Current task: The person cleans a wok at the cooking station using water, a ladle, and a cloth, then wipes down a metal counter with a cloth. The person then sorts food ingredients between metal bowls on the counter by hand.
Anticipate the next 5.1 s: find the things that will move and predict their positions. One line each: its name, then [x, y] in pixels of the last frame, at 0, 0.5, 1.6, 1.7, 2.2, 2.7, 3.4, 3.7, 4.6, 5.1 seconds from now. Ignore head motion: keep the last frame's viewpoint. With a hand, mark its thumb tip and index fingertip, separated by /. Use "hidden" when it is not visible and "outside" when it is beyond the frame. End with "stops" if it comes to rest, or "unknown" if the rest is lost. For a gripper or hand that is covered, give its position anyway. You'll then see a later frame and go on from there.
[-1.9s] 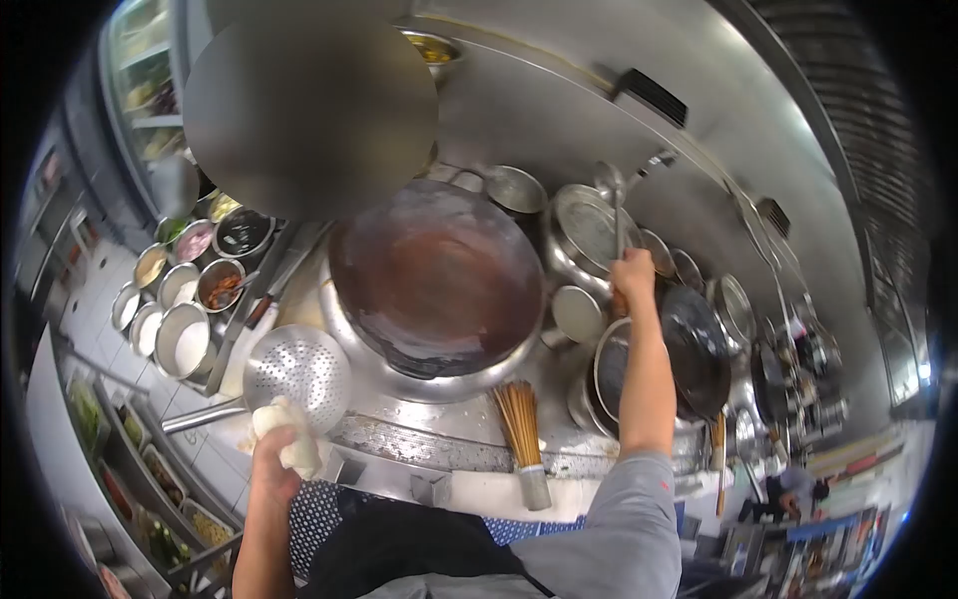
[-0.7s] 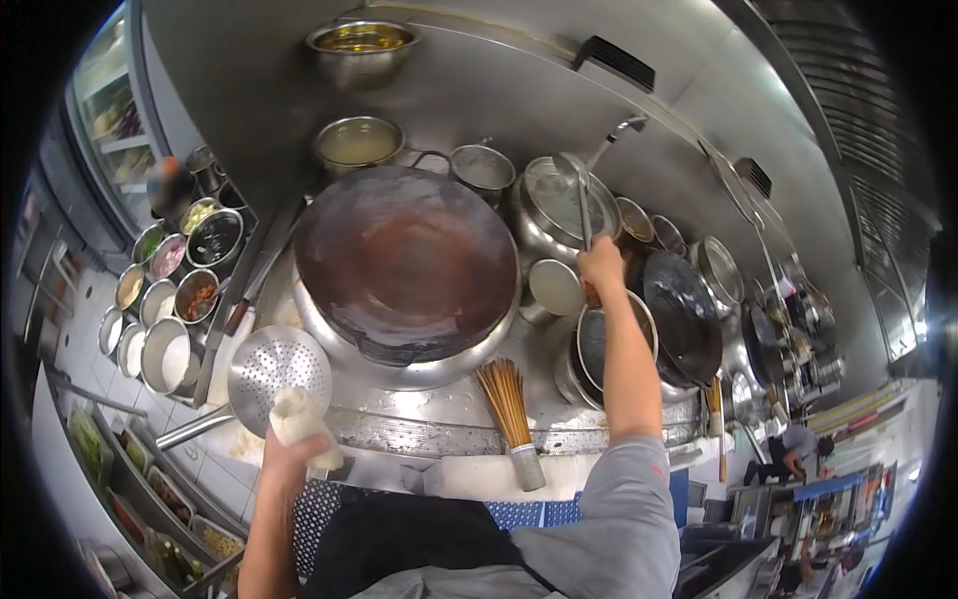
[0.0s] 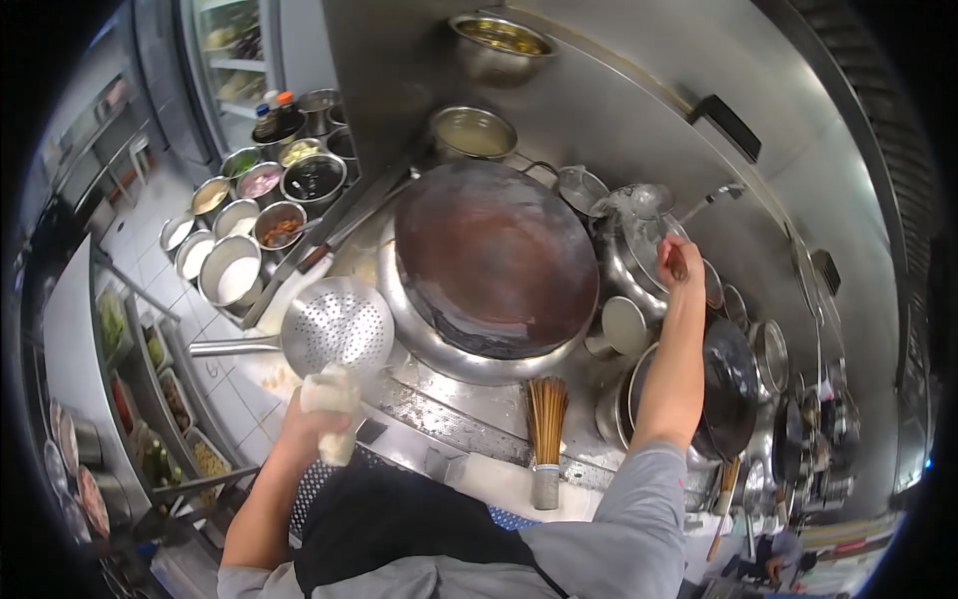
long steel ladle with wooden grip: [656, 217] [675, 267] [617, 184] [639, 212] [667, 279] [649, 274] [451, 155] [501, 221] [664, 274] [668, 215]
white cloth: [331, 407] [322, 405] [284, 417] [298, 402] [299, 406] [286, 401] [247, 425] [242, 410] [302, 397] [299, 407]
left hand: [341, 422]/[344, 383] [336, 416]/[338, 377] [293, 425]/[287, 393] [308, 414]/[306, 379] [310, 419]/[308, 379] [295, 406]/[295, 377] [251, 429]/[254, 396] [248, 415]/[251, 383] [308, 406]/[309, 378] [307, 414]/[305, 384]
right hand: [669, 233]/[670, 237] [665, 302]/[663, 307] [613, 226]/[613, 222] [636, 262]/[642, 256] [690, 290]/[685, 291] [685, 294]/[665, 284] [475, 167]/[477, 171] [498, 309]/[520, 270] [682, 277]/[681, 276] [664, 248]/[662, 249]

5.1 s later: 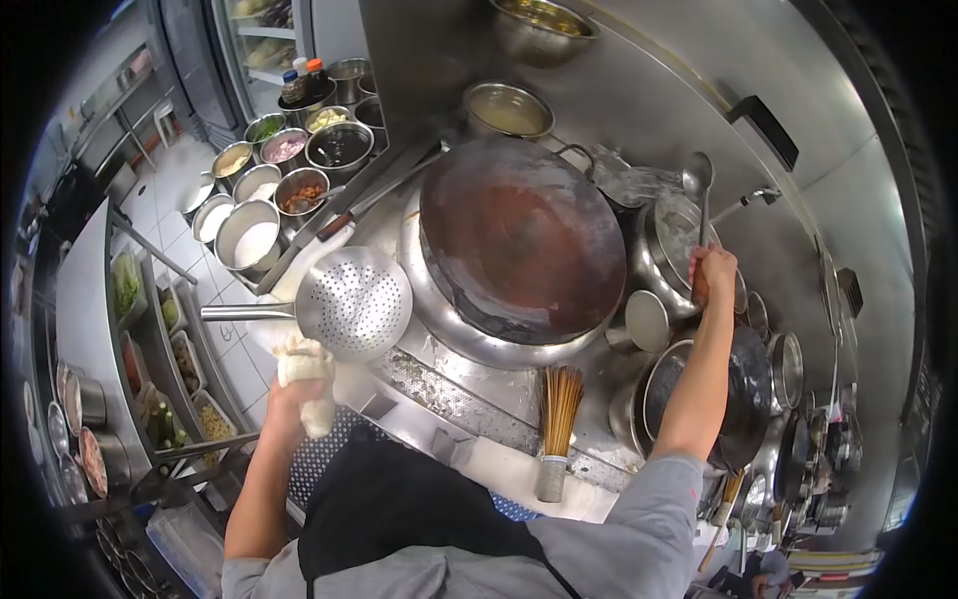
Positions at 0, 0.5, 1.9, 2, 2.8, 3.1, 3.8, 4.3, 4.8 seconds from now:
long steel ladle with wooden grip: [704, 213] [702, 284] [572, 472] [576, 469] [576, 453] [628, 425] [688, 276] [621, 226] [451, 199]
white cloth: [307, 379] [311, 372] [233, 393] [236, 404] [232, 387] [253, 394] [265, 429] [252, 432] [218, 437]
perforated steel skimmer: [352, 302] [352, 302] [343, 305] [343, 291] [331, 228] [344, 247] [311, 259] [322, 274] [280, 253]
left hand: [314, 386]/[315, 355] [319, 383]/[319, 351] [235, 401]/[251, 384] [238, 420]/[245, 393] [239, 399]/[234, 373] [259, 409]/[256, 385] [278, 429]/[265, 413] [256, 440]/[241, 422] [223, 441]/[208, 425]
right hand: [696, 246]/[694, 247] [727, 299]/[726, 297] [538, 545]/[564, 527] [540, 540]/[565, 522] [539, 525]/[564, 512] [575, 483]/[595, 470] [709, 290]/[706, 294] [665, 240]/[638, 224] [503, 228]/[477, 231]

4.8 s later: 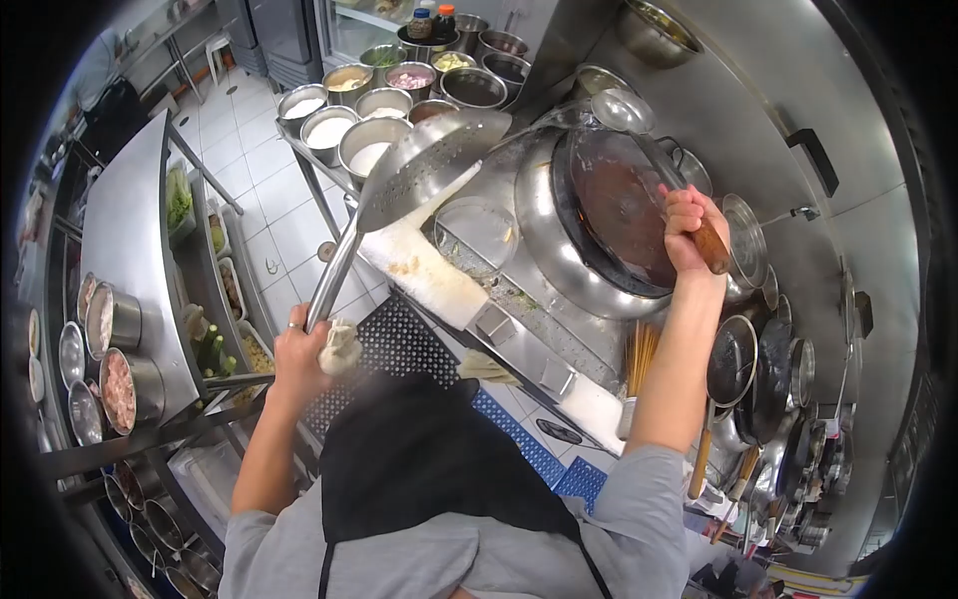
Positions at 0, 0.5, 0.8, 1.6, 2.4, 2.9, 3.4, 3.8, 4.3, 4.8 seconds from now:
long steel ladle with wooden grip: [656, 157] [648, 178] [644, 250] [655, 398] [648, 396] [654, 396] [766, 287] [753, 273] [764, 283] [726, 314]
white cloth: [340, 349] [321, 329] [346, 328] [363, 266] [458, 317] [586, 311] [635, 308] [532, 281] [536, 282] [521, 276]
perforated steel skimmer: [427, 169] [420, 137] [457, 150] [480, 230] stops
left hand: [344, 354]/[331, 333] [329, 336]/[320, 312] [358, 341]/[358, 315] [370, 274]/[369, 234] [461, 334]/[473, 300] [578, 335]/[594, 300] [633, 331]/[646, 299] [541, 303]/[539, 270] [541, 303]/[540, 271] [528, 300]/[532, 269]
right hand: [693, 187]/[670, 185] [637, 270]/[654, 239] [603, 364]/[634, 331] [629, 465]/[648, 446] [620, 475]/[631, 472] [628, 473]/[632, 479] [742, 331]/[743, 325] [763, 283]/[761, 287] [758, 312]/[760, 294] [697, 378]/[704, 369]

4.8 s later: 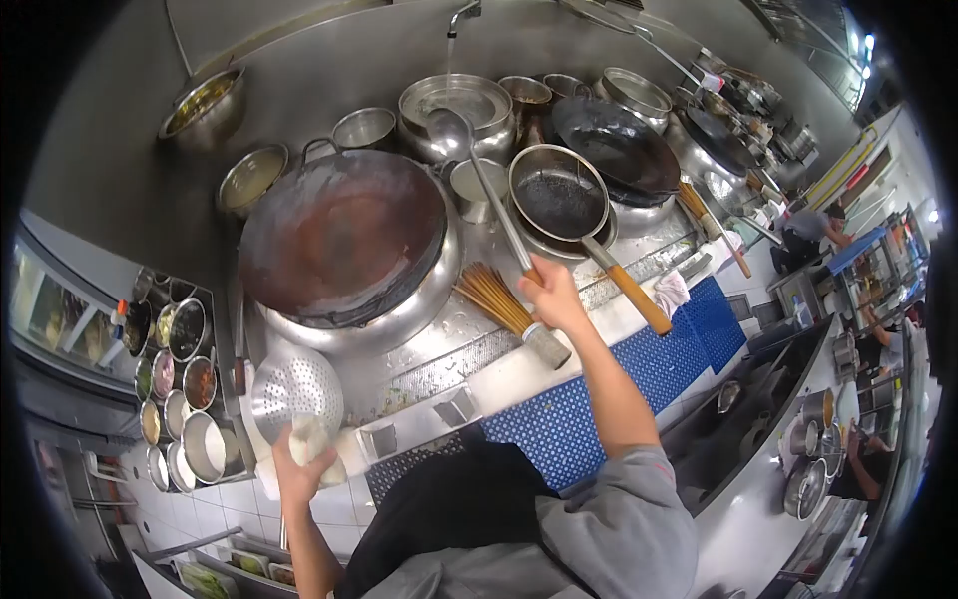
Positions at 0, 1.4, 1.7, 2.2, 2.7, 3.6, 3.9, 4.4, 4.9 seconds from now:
long steel ladle with wooden grip: [488, 192] [513, 303] stops
white cloth: [310, 446] [317, 442] [328, 430] [324, 425] [278, 499] [299, 492] [286, 509] [288, 517] [284, 475]
mesh strainer with wooden handle: [558, 195] [558, 195] [568, 218] [581, 229] stops
wide steel pot: [563, 247] [565, 254] [565, 268] [565, 247] stops
small steel cup: [474, 189] [474, 189] [474, 189] [474, 189] [479, 187] [521, 107] [524, 99] [495, 165] [474, 189]
left hand: [330, 453]/[312, 428] [335, 452]/[315, 426] [347, 438]/[332, 417] [343, 435]/[326, 413] [296, 500]/[280, 490] [312, 491]/[297, 484] [297, 508]/[285, 499] [298, 514]/[286, 509] [298, 474]/[281, 460]
right hand: [524, 281]/[524, 260] [604, 252]/[608, 254] [614, 273]/[616, 277] [543, 289]/[541, 293] [502, 176]/[507, 179] [489, 135]/[492, 135] [490, 127]/[494, 127] [507, 164]/[512, 162] [504, 216]/[500, 240]

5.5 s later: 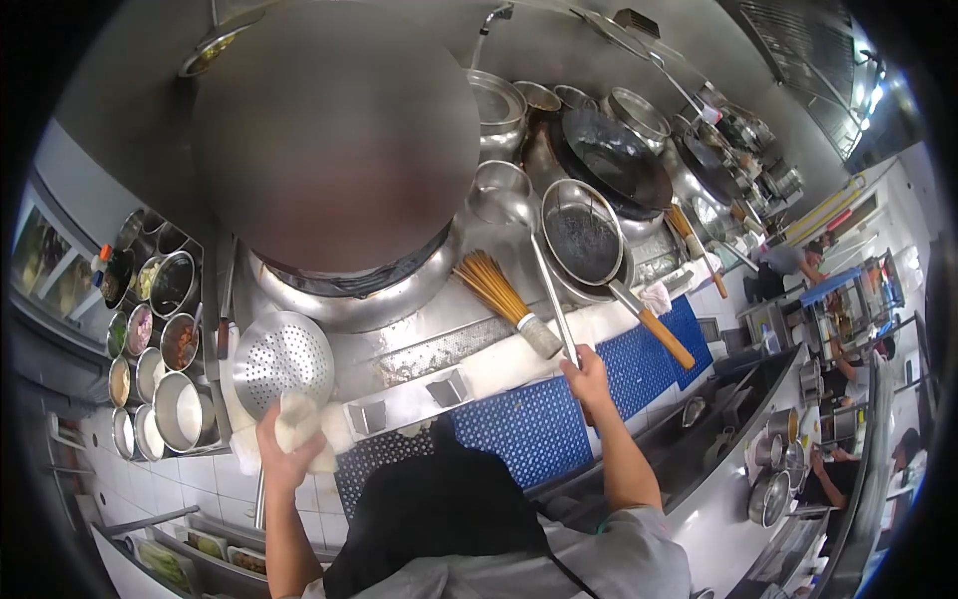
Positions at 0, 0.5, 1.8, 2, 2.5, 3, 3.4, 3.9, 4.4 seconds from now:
long steel ladle with wooden grip: [549, 292] [508, 109] [507, 191] [521, 143] [492, 107] [529, 133] [520, 124] [492, 110] [533, 158]
white cloth: [299, 425] [275, 460] [278, 420] [280, 417] [280, 445] [287, 422] [284, 418] [375, 320] [341, 294]
left hand: [320, 438]/[303, 410] [293, 464]/[273, 447] [297, 429]/[278, 407] [298, 424]/[280, 404] [300, 452]/[280, 433] [307, 432]/[291, 412] [301, 424]/[285, 406] [376, 322]/[361, 300] [313, 270]/[344, 278]
right hand: [565, 362]/[569, 354] [507, 145]/[506, 149] [513, 234]/[519, 238] [532, 198]/[539, 191] [506, 116]/[501, 118] [558, 146]/[551, 156] [537, 176]/[537, 180] [510, 114]/[511, 117] [561, 166]/[551, 173]

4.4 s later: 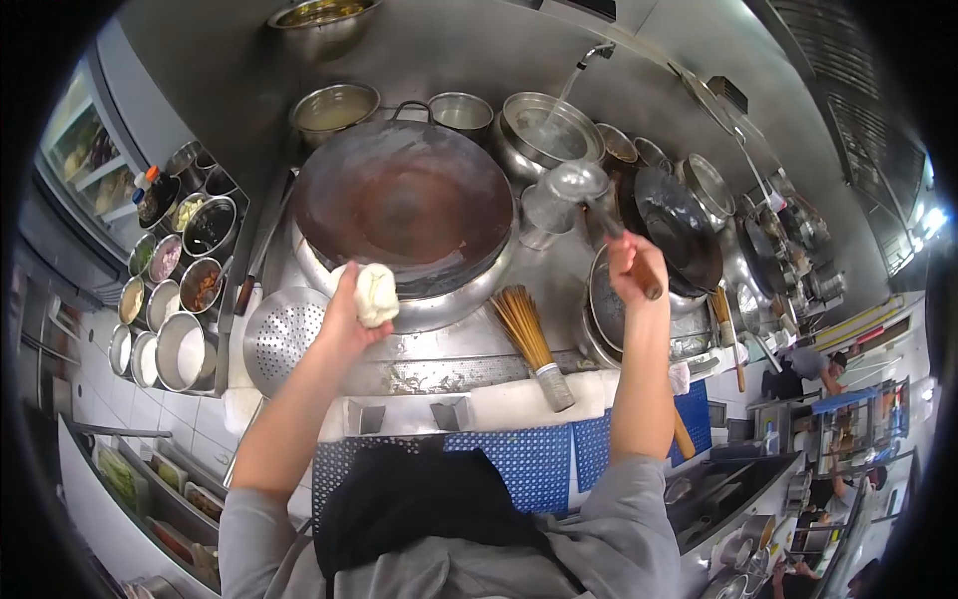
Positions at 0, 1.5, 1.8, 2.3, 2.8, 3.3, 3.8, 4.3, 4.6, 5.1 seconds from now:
long steel ladle with wooden grip: [602, 217] [596, 213] [589, 166] [581, 158] [598, 216] [580, 151] [569, 150] [484, 250] [491, 253] [573, 350]
white cloth: [374, 295] [348, 334] [318, 374] [303, 408] [275, 402] [265, 482] [290, 402] [405, 217] [343, 297] [237, 450]
perforated steel skimmer: [284, 338] [284, 338] [284, 338] [284, 338] [284, 338] [289, 348] [279, 207] [458, 185] [417, 199] [284, 266]
left hand: [353, 263]/[381, 280] [345, 312]/[358, 311] [313, 358]/[333, 349] [298, 393]/[313, 384] [273, 395]/[279, 373] [271, 478]/[271, 467] [299, 403]/[279, 373] [398, 195]/[416, 212] [349, 309]/[336, 270] [236, 455]/[236, 419]
right hand: [626, 230]/[614, 235] [612, 248]/[610, 254] [588, 202]/[587, 203] [611, 165]/[599, 162] [615, 244]/[613, 246] [578, 183]/[578, 187] [595, 160]/[587, 161] [532, 272]/[504, 277] [500, 339]/[512, 301] [583, 435]/[598, 405]

